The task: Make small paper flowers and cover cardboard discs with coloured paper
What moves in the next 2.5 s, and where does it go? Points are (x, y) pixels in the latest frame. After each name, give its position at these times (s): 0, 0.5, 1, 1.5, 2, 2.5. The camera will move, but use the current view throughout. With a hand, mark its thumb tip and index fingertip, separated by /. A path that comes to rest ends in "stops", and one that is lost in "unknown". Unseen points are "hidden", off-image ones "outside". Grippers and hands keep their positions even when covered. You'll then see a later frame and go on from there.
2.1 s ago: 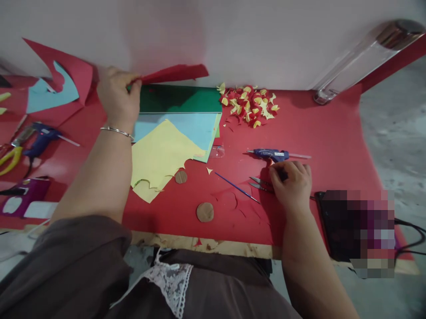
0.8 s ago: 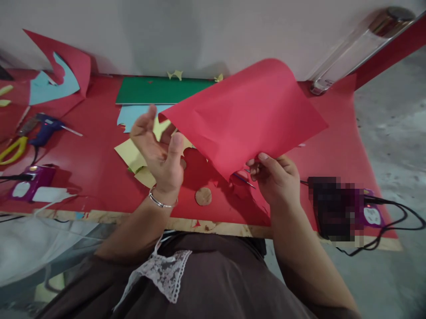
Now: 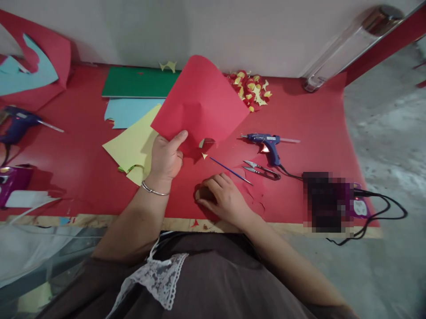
large red paper sheet: (198, 105) (176, 105) (157, 106) stops
black thread snips: (262, 171) (260, 169) (274, 176) (287, 187) (290, 192) (290, 192)
thin blue paintbrush: (230, 170) (230, 170) (230, 170) (241, 171) (244, 153) (213, 138)
right hand: (198, 199)/(200, 191) (266, 178)/(264, 172) (275, 182)/(275, 182) (275, 196)/(276, 192) (253, 197)/(248, 192) (252, 196)/(248, 193)

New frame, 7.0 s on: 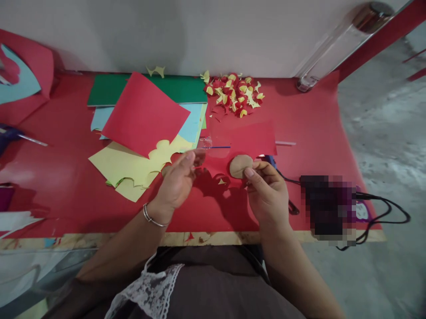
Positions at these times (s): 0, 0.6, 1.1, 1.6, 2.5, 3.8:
small red paper offcut: (245, 146) (230, 151) (231, 152) (229, 153) (230, 153) (223, 154)
larger cardboard disc: (241, 166) (227, 170) (227, 172) (226, 173) (224, 171) (218, 168)
black thread snips: (292, 206) (292, 206) (292, 206) (292, 206) (292, 206) (278, 188)
left hand: (192, 152)/(199, 156) (222, 169)/(222, 170) (214, 165)/(216, 172) (218, 165)/(219, 170) (225, 175)/(222, 172) (218, 172)/(210, 175)
right hand: (247, 171)/(251, 170) (231, 174)/(237, 173) (230, 174)/(237, 174) (230, 176)/(236, 175) (235, 177)/(237, 177) (277, 195)/(278, 196)

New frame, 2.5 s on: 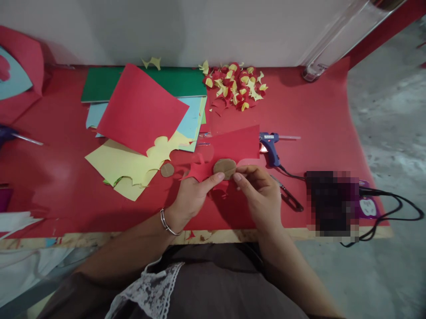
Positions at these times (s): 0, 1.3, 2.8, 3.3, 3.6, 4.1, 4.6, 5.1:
small red paper offcut: (231, 149) (223, 151) (238, 162) (241, 164) (239, 162) (239, 163) (233, 163) (246, 167)
larger cardboard disc: (225, 168) (218, 165) (229, 178) (229, 178) (228, 178) (230, 182) (230, 183) (234, 184)
black thread snips: (288, 196) (283, 185) (249, 183) (250, 185) (253, 188) (252, 186) (253, 187) (256, 191)
left hand: (225, 173)/(223, 169) (219, 170)/(210, 172) (229, 179)/(230, 176) (229, 181)/(227, 179) (230, 179)/(228, 178) (233, 184)/(234, 177) (233, 181)/(237, 177) (236, 182)/(238, 181)
right hand: (236, 175)/(238, 174) (280, 192)/(281, 193) (246, 187)/(242, 185) (248, 190)/(243, 187) (251, 194)/(249, 192) (248, 191)/(245, 190) (250, 193)/(248, 193) (255, 196)/(248, 196)

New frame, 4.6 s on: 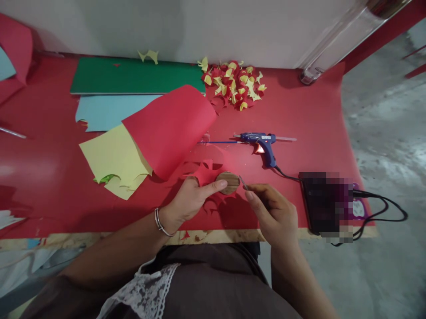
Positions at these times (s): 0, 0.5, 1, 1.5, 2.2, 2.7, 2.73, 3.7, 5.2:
small red paper offcut: (230, 163) (243, 167) (247, 173) (246, 176) (248, 181) (240, 171) (240, 171) (223, 163) (222, 150)
larger cardboard disc: (227, 183) (231, 184) (232, 189) (231, 192) (231, 192) (222, 180) (222, 180) (226, 184) (215, 168)
black thread snips: (250, 188) (252, 191) (250, 194) (249, 196) (248, 195) (257, 204) (257, 204) (246, 176) (233, 167)
left hand: (230, 181)/(234, 177) (233, 182)/(235, 181) (239, 188)/(239, 189) (234, 190)/(230, 180) (235, 194)/(237, 169) (225, 181)/(212, 158) (225, 182)/(213, 159) (235, 188)/(217, 179) (224, 170)/(213, 162)
right hand: (246, 193)/(244, 193) (251, 197)/(244, 196) (250, 197)/(256, 212) (249, 199)/(257, 215) (249, 197)/(258, 214) (258, 206)/(255, 210) (260, 208)/(255, 209) (235, 182)/(245, 173) (234, 170)/(234, 177)

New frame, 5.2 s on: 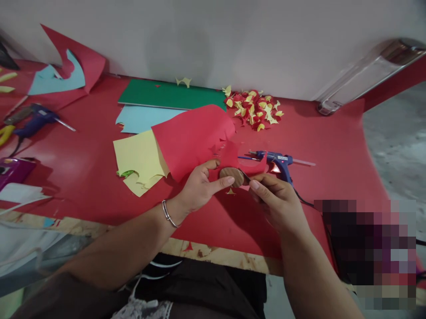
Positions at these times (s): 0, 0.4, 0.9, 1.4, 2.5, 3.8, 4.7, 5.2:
small red paper offcut: (240, 159) (238, 159) (237, 159) (242, 164) (250, 171) (230, 187) (227, 191) (229, 191)
left hand: (240, 178)/(229, 171) (237, 177)/(228, 173) (239, 179)/(231, 172) (238, 180)/(230, 179) (239, 181)/(228, 181) (238, 179)/(237, 174) (238, 182)/(236, 182) (238, 181)/(236, 180)

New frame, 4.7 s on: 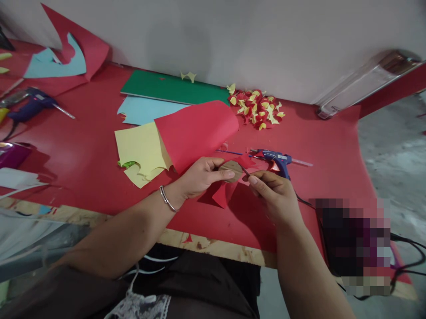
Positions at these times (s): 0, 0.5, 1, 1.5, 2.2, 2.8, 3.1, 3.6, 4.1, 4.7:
right hand: (248, 177)/(246, 183) (248, 178)/(245, 183) (248, 175)/(246, 182) (248, 176)/(246, 183) (249, 175)/(252, 188) (249, 176)/(252, 188) (249, 175)/(253, 189) (248, 176)/(252, 189) (246, 178)/(250, 190) (246, 177)/(245, 183)

